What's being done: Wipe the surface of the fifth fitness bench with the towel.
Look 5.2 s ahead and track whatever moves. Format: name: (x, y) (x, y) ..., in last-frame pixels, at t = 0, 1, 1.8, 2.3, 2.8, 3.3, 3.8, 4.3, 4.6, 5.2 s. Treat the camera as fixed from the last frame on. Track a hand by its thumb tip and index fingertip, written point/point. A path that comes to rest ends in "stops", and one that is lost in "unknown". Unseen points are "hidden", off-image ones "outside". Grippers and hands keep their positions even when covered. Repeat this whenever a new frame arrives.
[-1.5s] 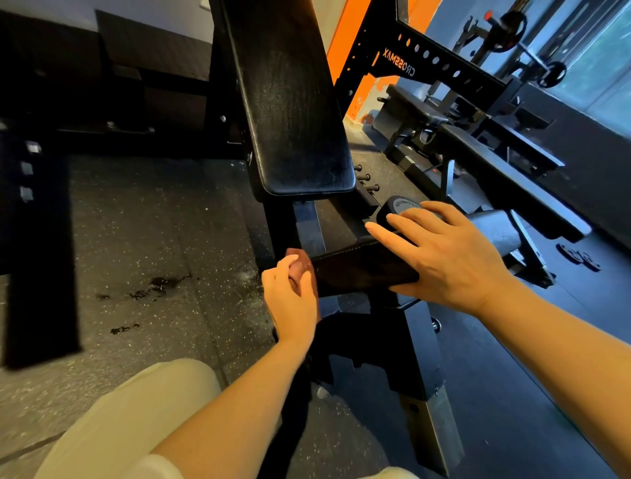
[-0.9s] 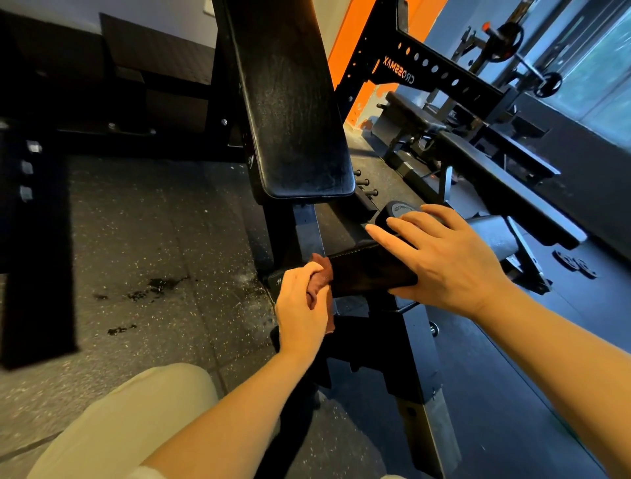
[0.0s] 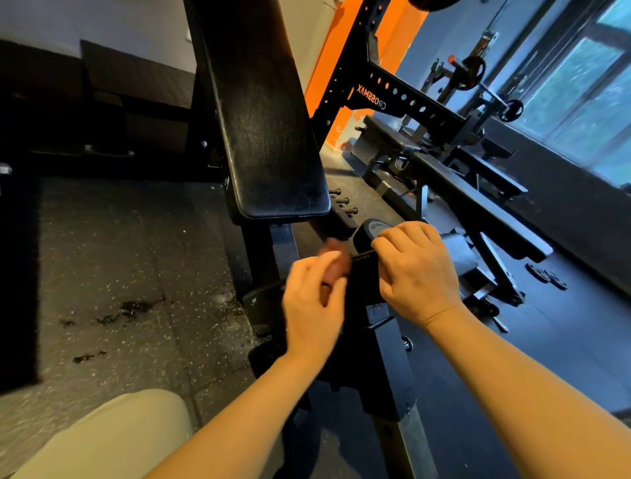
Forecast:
reddish-brown towel: (334, 265) (275, 300) (246, 294) (260, 298) (253, 296) (250, 299) (257, 299) (256, 291) (224, 305) (260, 315)
left hand: (335, 281)/(332, 255) (273, 320)/(269, 287) (245, 307)/(239, 282) (265, 306)/(254, 285) (260, 302)/(252, 283) (253, 311)/(242, 281) (259, 307)/(251, 280) (265, 299)/(246, 270) (233, 307)/(219, 296) (263, 327)/(259, 306)
right hand: (381, 256)/(382, 251) (347, 306)/(303, 286) (347, 305)/(301, 285) (344, 301)/(303, 283) (347, 305)/(301, 284) (348, 303)/(303, 281) (347, 304)/(303, 281) (345, 302)/(302, 283) (352, 299)/(318, 273) (348, 303)/(303, 280)

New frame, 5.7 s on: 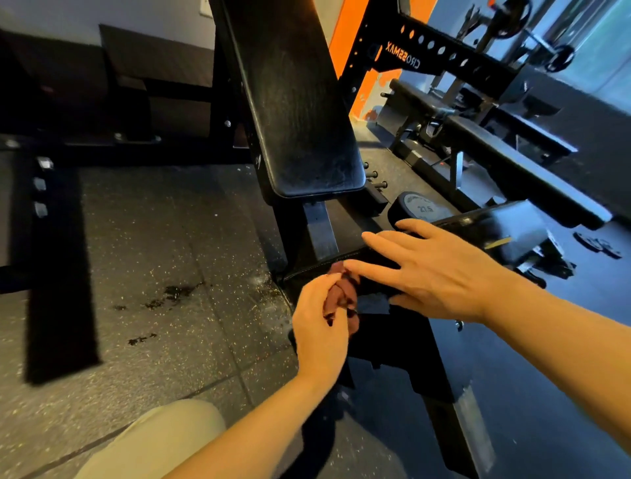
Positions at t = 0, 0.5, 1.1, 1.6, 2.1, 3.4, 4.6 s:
reddish-brown towel: (341, 295) (430, 267) (394, 277) (342, 267) (295, 275) (338, 291) (408, 285)
left hand: (333, 307)/(338, 275) (438, 271)/(431, 237) (385, 269)/(392, 253) (351, 284)/(350, 258) (298, 289)/(293, 267) (335, 293)/(346, 285) (406, 303)/(409, 272)
right hand: (399, 295)/(359, 250) (467, 236)/(472, 197) (464, 236)/(477, 198) (385, 285)/(373, 255) (346, 288)/(345, 249) (440, 284)/(449, 237) (437, 295)/(446, 239)

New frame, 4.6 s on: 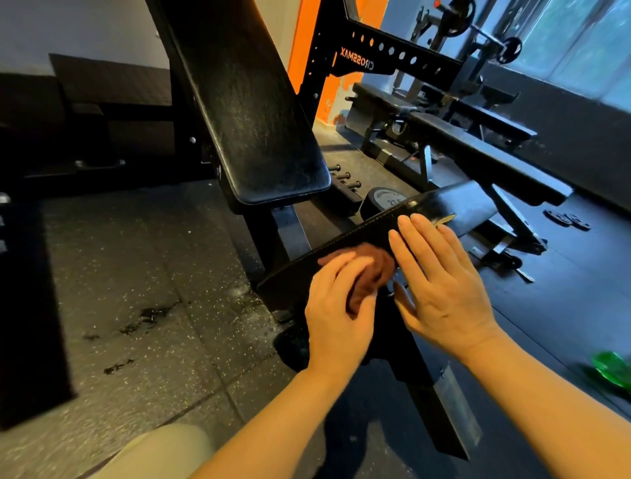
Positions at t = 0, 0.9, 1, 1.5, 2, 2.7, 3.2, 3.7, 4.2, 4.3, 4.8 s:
reddish-brown towel: (367, 273) (400, 203) (408, 215) (315, 276) (151, 184) (205, 194) (208, 172) (214, 174) (215, 188) (212, 185) (194, 164)
left hand: (367, 290)/(366, 260) (412, 230)/(400, 198) (421, 252)/(423, 221) (316, 302)/(326, 283) (153, 189)/(136, 165) (196, 190)/(191, 176) (209, 171)/(204, 162) (216, 173)/(209, 155) (218, 189)/(216, 177) (210, 186)/(208, 173) (203, 167)/(194, 156)
right hand: (396, 279)/(395, 223) (445, 279)/(457, 221) (443, 282)/(456, 222) (343, 290)/(335, 240) (230, 204)/(231, 177) (241, 192)/(239, 164) (239, 171)/(235, 151) (240, 172)/(237, 152) (231, 145)/(239, 146) (219, 136)/(230, 139) (222, 140)/(229, 141)

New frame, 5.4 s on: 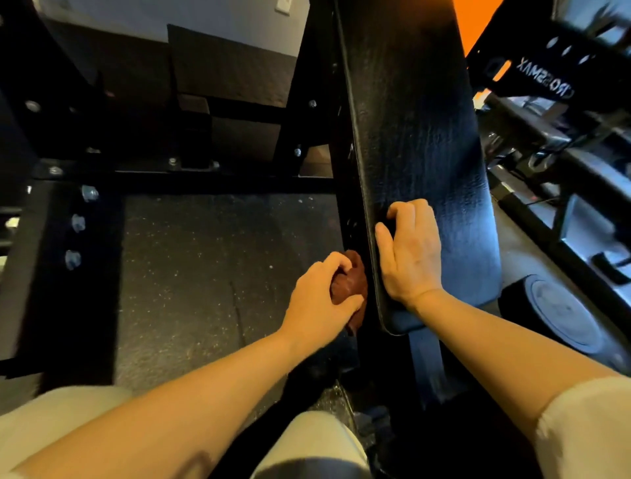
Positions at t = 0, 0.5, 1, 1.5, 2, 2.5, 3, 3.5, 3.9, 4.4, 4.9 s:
reddish-brown towel: (350, 286) (348, 291) (350, 262) (351, 249) (339, 223) (319, 231) (340, 253) (335, 247) (341, 313) (340, 244) (347, 196)
left hand: (363, 296)/(355, 270) (355, 298)/(350, 275) (356, 274)/(350, 248) (353, 257)/(351, 233) (344, 227)/(339, 208) (326, 222)/(318, 214) (349, 242)/(338, 232) (335, 241)/(328, 223) (348, 307)/(343, 289) (348, 253)/(337, 223) (353, 200)/(344, 165)
right hand: (381, 221)/(389, 218) (381, 221)/(389, 219) (383, 222)/(390, 219) (383, 222)/(390, 220) (384, 223)/(390, 221) (387, 223)/(391, 221) (385, 222)/(390, 219) (385, 222)/(390, 220) (385, 222)/(388, 224) (386, 221)/(391, 222) (385, 169)/(393, 181)

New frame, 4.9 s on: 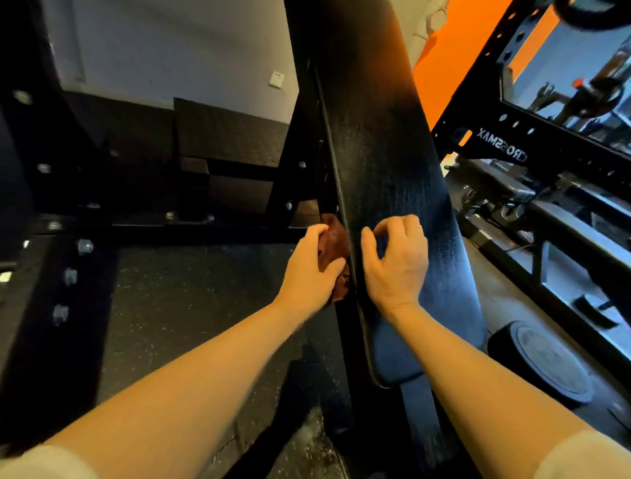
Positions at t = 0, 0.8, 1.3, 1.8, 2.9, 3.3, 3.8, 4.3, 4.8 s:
reddish-brown towel: (334, 251) (319, 204) (316, 234) (322, 230) (318, 206) (324, 208) (322, 216) (319, 236) (310, 246)
left hand: (339, 254)/(331, 224) (328, 215)/(326, 193) (327, 248)/(326, 239) (331, 230)/(322, 219) (327, 207)/(323, 194) (327, 207)/(327, 194) (328, 221)/(326, 207) (325, 240)/(322, 219) (313, 247)/(313, 228)
right hand: (366, 228)/(374, 238) (362, 182)/(352, 198) (356, 180)/(352, 196) (357, 179)/(351, 196) (355, 180)/(351, 195) (362, 181)/(351, 196) (357, 195)/(359, 193) stops

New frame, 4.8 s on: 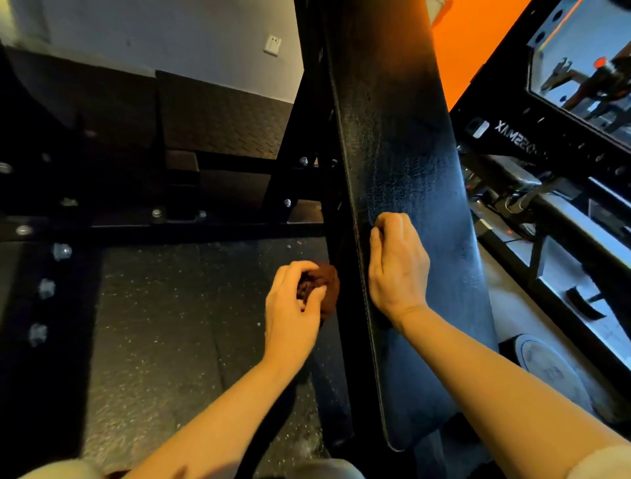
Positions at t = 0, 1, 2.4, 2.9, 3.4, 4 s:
reddish-brown towel: (319, 286) (323, 217) (320, 201) (327, 213) (340, 229) (313, 303)
left hand: (322, 285)/(324, 267) (325, 220)/(324, 205) (318, 211)/(320, 178) (340, 214)/(336, 193) (343, 244)/(347, 214) (322, 297)/(325, 276)

